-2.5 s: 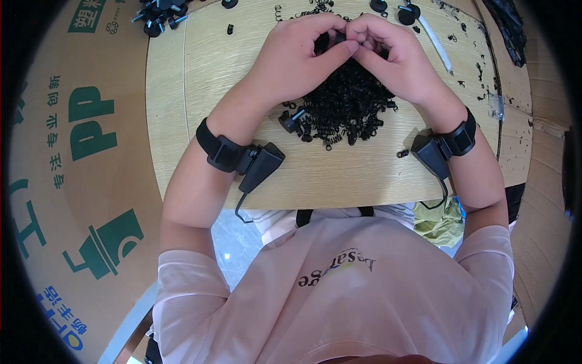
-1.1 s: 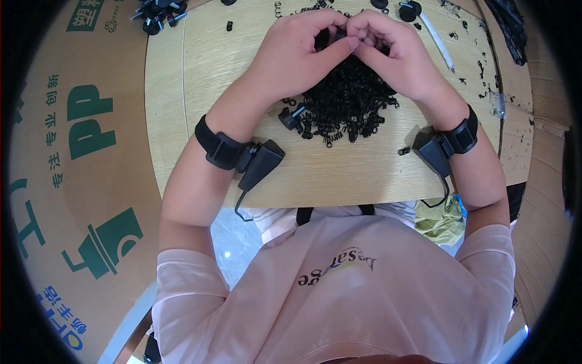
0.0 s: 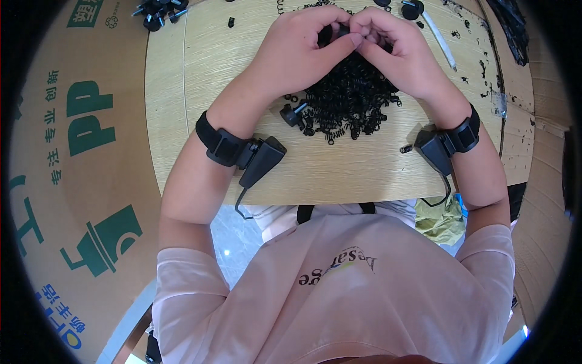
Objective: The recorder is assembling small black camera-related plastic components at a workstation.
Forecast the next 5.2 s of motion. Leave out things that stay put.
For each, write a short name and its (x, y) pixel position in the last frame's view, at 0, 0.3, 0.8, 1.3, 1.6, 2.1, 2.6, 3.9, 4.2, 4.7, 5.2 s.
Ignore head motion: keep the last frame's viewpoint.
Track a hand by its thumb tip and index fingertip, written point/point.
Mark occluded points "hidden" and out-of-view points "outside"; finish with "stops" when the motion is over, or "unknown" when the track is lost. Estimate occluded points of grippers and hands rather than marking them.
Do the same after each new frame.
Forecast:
black knob with threaded metal stud: (343, 31) (343, 31) (344, 30) (347, 20) (355, 24) (351, 27) stops
left hand: (356, 40)/(354, 28) (357, 40)/(355, 27) (358, 39)/(355, 27) (355, 29)/(352, 19) (352, 25)/(350, 22) (350, 21)/(347, 26) (350, 22)/(345, 29) (351, 28)/(348, 30) stops
right hand: (358, 45)/(355, 38) (357, 43)/(355, 39) (358, 41)/(355, 36) (363, 31)/(359, 24) (364, 36)/(356, 25) (360, 43)/(354, 29) (363, 39)/(356, 33) (362, 42)/(361, 41) (360, 42)/(360, 42) (361, 46)/(359, 41) (361, 48)/(357, 42)

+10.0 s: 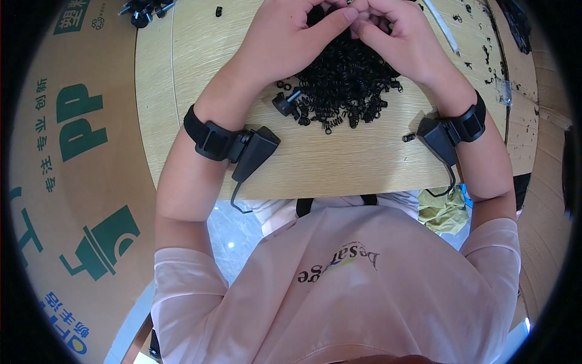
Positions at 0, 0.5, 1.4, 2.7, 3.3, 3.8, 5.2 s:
black knob with threaded metal stud: (344, 14) (345, 13) hidden (336, 16) (326, 19) (325, 3) (333, 4)
black round knob: (316, 15) (315, 15) (314, 15) (309, 25) (294, 17) (281, 10) (293, 17)
left hand: (349, 12)/(345, 11) (348, 13)/(345, 10) (345, 13)/(346, 8) (334, 18)/(335, 6) (302, 3)/outside outside (318, 8)/(317, 7)

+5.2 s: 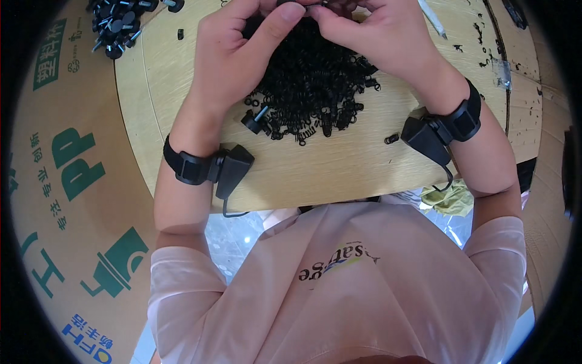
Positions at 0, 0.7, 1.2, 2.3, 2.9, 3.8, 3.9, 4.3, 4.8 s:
black knob with threaded metal stud: (291, 5) (294, 5) (295, 9) stops
left hand: (276, 12)/(278, 9) (292, 22)/outside (291, 20)/outside (299, 28)/(291, 2) (296, 29)/outside (300, 26)/outside (300, 27)/outside (302, 28)/outside (297, 25)/outside
right hand: (314, 17)/(303, 5) (314, 11)/(304, 0) (315, 12)/outside (319, 5)/(314, 0) (315, 11)/(308, 4) (317, 1)/outside (318, 1)/outside (320, 2)/outside (317, 8)/outside

